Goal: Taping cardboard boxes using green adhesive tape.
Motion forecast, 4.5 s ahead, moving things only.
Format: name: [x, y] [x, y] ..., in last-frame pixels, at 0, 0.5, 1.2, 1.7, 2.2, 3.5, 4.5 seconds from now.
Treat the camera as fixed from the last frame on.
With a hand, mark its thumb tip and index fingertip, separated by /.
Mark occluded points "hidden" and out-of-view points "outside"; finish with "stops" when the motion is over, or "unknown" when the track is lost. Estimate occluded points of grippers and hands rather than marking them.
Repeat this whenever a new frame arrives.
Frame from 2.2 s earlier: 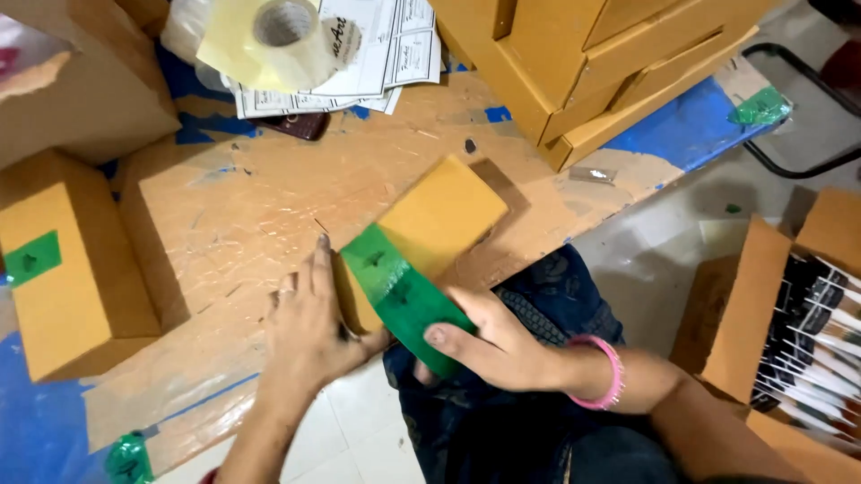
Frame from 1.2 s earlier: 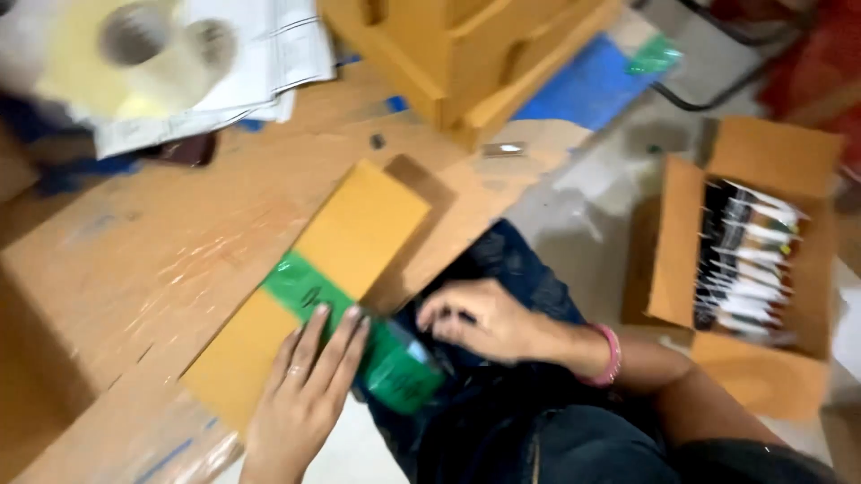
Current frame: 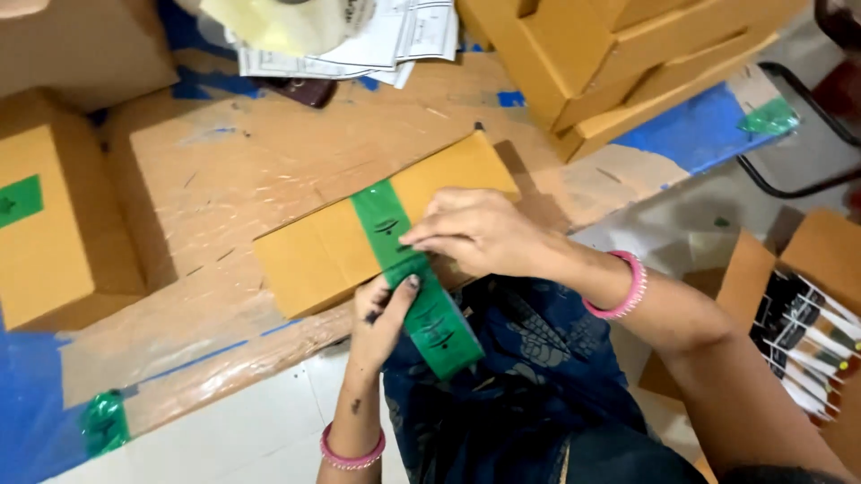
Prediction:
long brown cardboard box: [383, 226] [369, 228] [375, 231] [375, 231] [386, 231] [306, 288] [118, 250]
green tape roll: [444, 336] [445, 339] [405, 444] [288, 449] [336, 414] outside [406, 418]
small metal cutter blade: [408, 246] [406, 235] [350, 215] [531, 163] [557, 181] stops
left hand: [411, 282]/[421, 279] [411, 284]/[425, 284] [407, 379]/[431, 376] [215, 427]/[224, 405] [277, 368]/[293, 338] [313, 448]/[335, 446] [406, 366]/[423, 367]
right hand: [426, 248]/[412, 239] [431, 238]/[403, 237] [364, 215]/[360, 200] [531, 179]/[534, 165] [497, 209]/[502, 167] [406, 393]/[366, 332] [224, 357]/[164, 292]

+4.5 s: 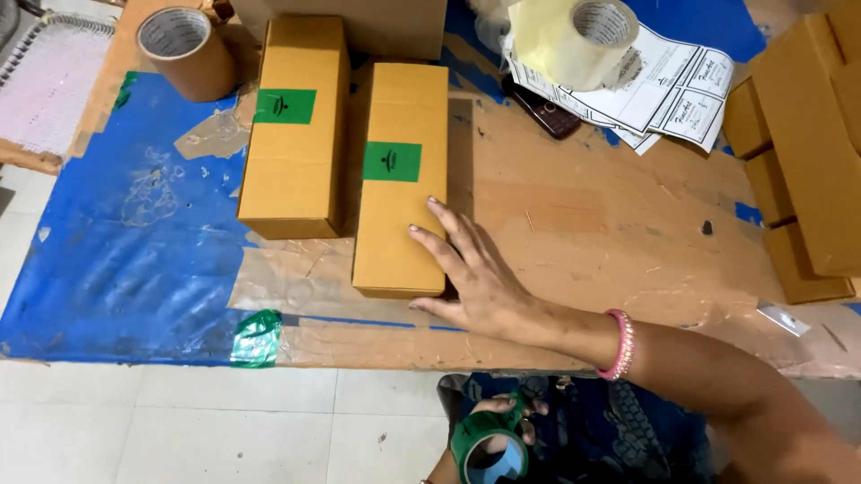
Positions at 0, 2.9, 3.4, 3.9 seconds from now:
long brown cardboard box: [402, 177] [487, 186] [515, 179] [528, 234]
right hand: [416, 311]/[413, 230] [521, 315]/[538, 295] [585, 242]/[593, 148] [620, 211]/[588, 196]

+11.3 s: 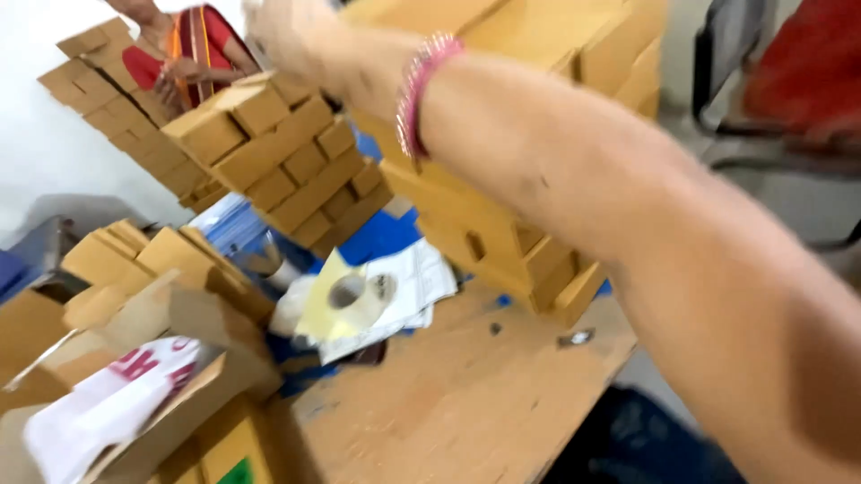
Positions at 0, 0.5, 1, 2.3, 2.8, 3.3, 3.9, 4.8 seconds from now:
long brown cardboard box: hidden hidden [271, 288] outside [452, 453] [446, 448] stops

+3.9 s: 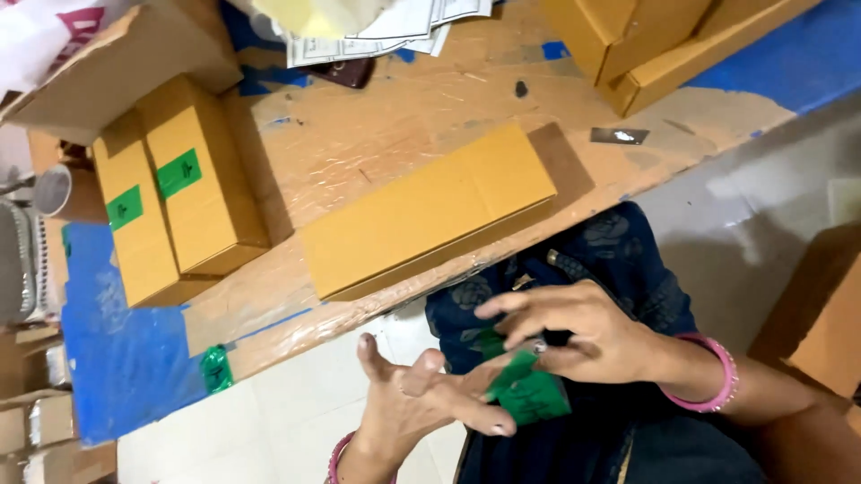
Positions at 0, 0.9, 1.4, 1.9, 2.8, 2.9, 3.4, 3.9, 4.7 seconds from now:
long brown cardboard box: [428, 212] [428, 212] [428, 212] [428, 212] [438, 208] [438, 206] [446, 207] [427, 214] [476, 214]
green tape roll: [525, 380] [495, 320] [473, 320] [479, 346] [492, 350] [493, 349] [514, 352] [488, 294] [447, 208]
left hand: [490, 369]/[503, 426] [487, 359]/[479, 349] [479, 314]/[475, 292] [417, 227]/[408, 215] [428, 204]/[396, 162] [424, 204]/[401, 168] [424, 268]/[430, 160] [400, 243]/[412, 179] [428, 261]/[416, 195]
right hand: [532, 355]/[519, 339] [514, 343]/[530, 267] [477, 370]/[476, 306] [488, 414]/[476, 395] [497, 404]/[496, 389] [499, 402]/[499, 388] [520, 398]/[506, 387] [486, 330]/[485, 333] [443, 269]/[443, 255]

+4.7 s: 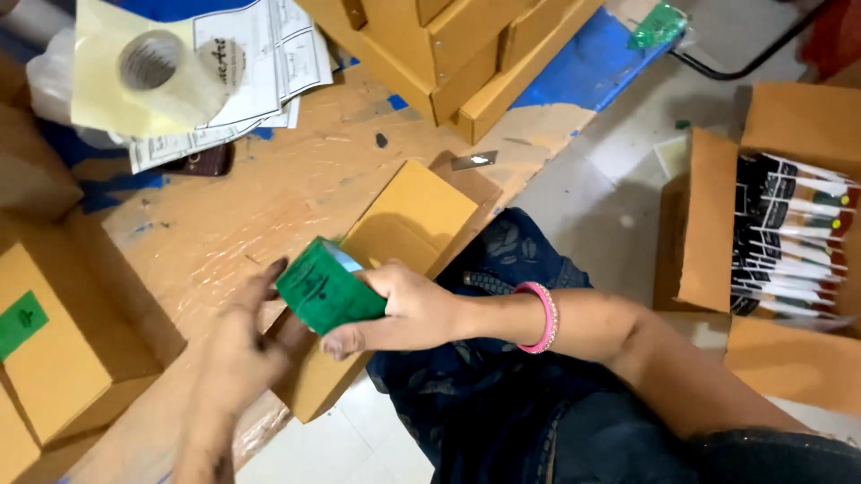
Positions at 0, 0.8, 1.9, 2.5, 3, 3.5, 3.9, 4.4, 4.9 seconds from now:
long brown cardboard box: [366, 282] [367, 272] [340, 238] [345, 240] [348, 226] [348, 226] [348, 226] [303, 264] [306, 258]
green tape roll: [330, 288] [441, 354] [418, 345] [422, 346] [408, 362] [322, 422] [326, 406] [404, 448] [416, 433]
small metal cutter blade: [474, 160] [474, 160] hidden [377, 254] [353, 220] [428, 253] [474, 193] [469, 201] [469, 201]
left hand: [331, 338]/[305, 273] [384, 358]/[349, 261] [381, 294]/[394, 288] [384, 293]/[400, 289] [367, 335]/[384, 329] [233, 426]/[256, 402] [245, 403]/[269, 375] [349, 466]/[314, 418] [401, 416]/[405, 394]
right hand: [336, 352]/[336, 335] [444, 375]/[444, 379] [434, 238]/[410, 230] [422, 262]/[376, 260] [346, 237]/[321, 216] [459, 257]/[443, 257] [498, 198]/[486, 179] [362, 248]/[349, 159] [404, 361]/[348, 279]

